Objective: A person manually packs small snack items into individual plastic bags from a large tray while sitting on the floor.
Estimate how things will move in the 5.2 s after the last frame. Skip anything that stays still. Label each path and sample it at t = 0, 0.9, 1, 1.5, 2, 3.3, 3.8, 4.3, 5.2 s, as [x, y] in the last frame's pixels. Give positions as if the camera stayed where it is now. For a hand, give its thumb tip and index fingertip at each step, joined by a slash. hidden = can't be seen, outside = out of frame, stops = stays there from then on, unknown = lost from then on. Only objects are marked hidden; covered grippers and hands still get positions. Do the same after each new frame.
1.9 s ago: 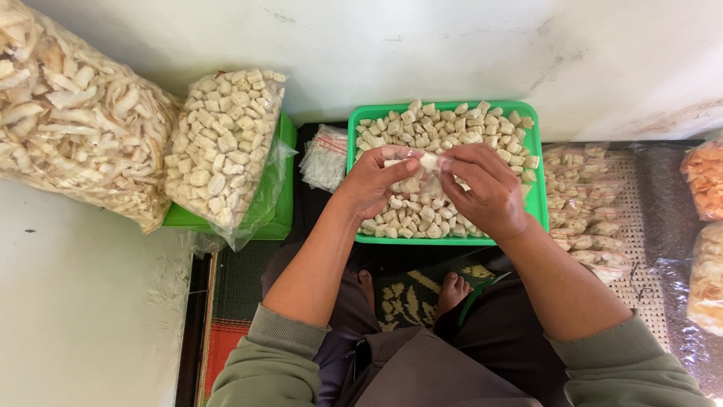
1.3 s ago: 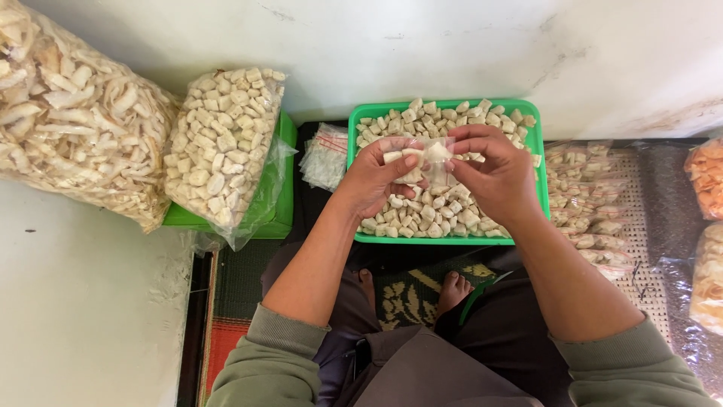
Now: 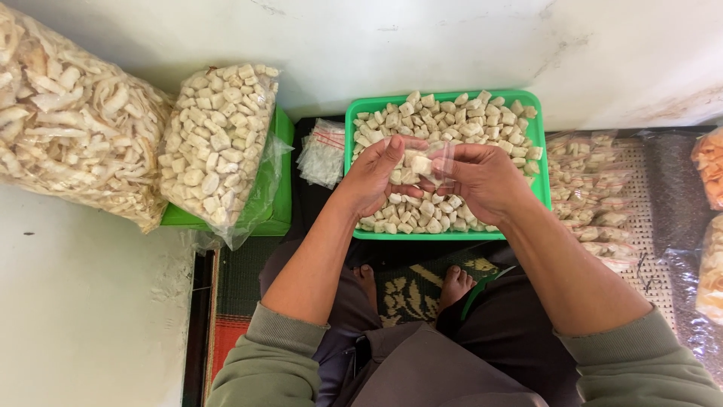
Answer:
small clear zip bag: [420, 166] [417, 163] [416, 163] [415, 165] [414, 157] [369, 137] [374, 137] [396, 146] [407, 154]
pale snack cube: [420, 164] [410, 165] [407, 167] [405, 170] hidden hidden hidden hidden hidden
pale snack cube: hidden hidden hidden hidden hidden hidden [460, 106] [454, 159] [432, 152]
left hand: [401, 133]/[425, 144] [391, 132]/[406, 151] [392, 131]/[407, 151] [393, 133]/[407, 154] [415, 165]/[413, 143] [376, 143]/[368, 124] [381, 143]/[372, 125] [402, 154]/[396, 134] [405, 153]/[405, 142]
right hand: [433, 164]/[434, 157] [423, 166]/[427, 156] [421, 169]/[426, 157] [418, 173]/[418, 160] [429, 163]/[430, 151] [434, 130]/[427, 119] [460, 107]/[466, 97] [454, 156]/[459, 129] [442, 161]/[449, 144]

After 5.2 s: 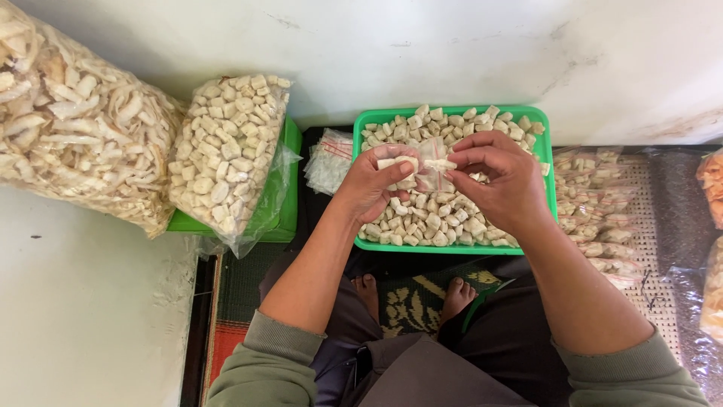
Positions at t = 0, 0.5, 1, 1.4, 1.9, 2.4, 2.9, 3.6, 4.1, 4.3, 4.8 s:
small clear zip bag: [413, 166] [416, 178] [419, 185] [416, 183] [414, 183] [413, 177] [413, 172] [385, 152] [376, 144] [375, 145] [387, 145]
pale snack cube: [438, 165] [432, 170] [425, 173] [422, 170] [405, 170] [398, 164] [392, 163] hidden hidden hidden hidden
left hand: [411, 164]/[412, 154] [414, 172]/[416, 166] [419, 179]/[420, 172] [420, 181]/[420, 173] [424, 185]/[420, 175] [415, 172]/[417, 165] [415, 173]/[415, 155] [378, 146]/[370, 138] [363, 135]/[362, 130] [359, 132]/[365, 130] [357, 127]/[371, 129]
right hand: [448, 173]/[456, 157] [442, 176]/[443, 172] [441, 171]/[444, 183] [438, 167]/[439, 186] [441, 174]/[437, 189] [452, 174]/[421, 173] [451, 168]/[436, 170] [473, 128]/[465, 121] [448, 137]/[444, 132] [448, 138]/[445, 130] [453, 131]/[452, 122]

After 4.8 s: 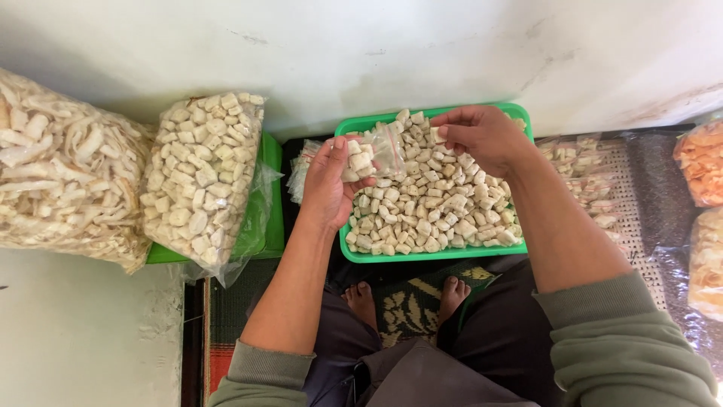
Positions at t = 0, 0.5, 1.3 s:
small clear zip bag: [372, 155] [401, 171] [405, 176]
pale snack cube: [436, 135] [439, 158] [420, 169]
left hand: [338, 138]/[354, 139] [373, 149]/[387, 150] [405, 176]/[400, 157]
right hand: [439, 134]/[437, 124] [442, 163]/[448, 153] [429, 171]/[431, 161]

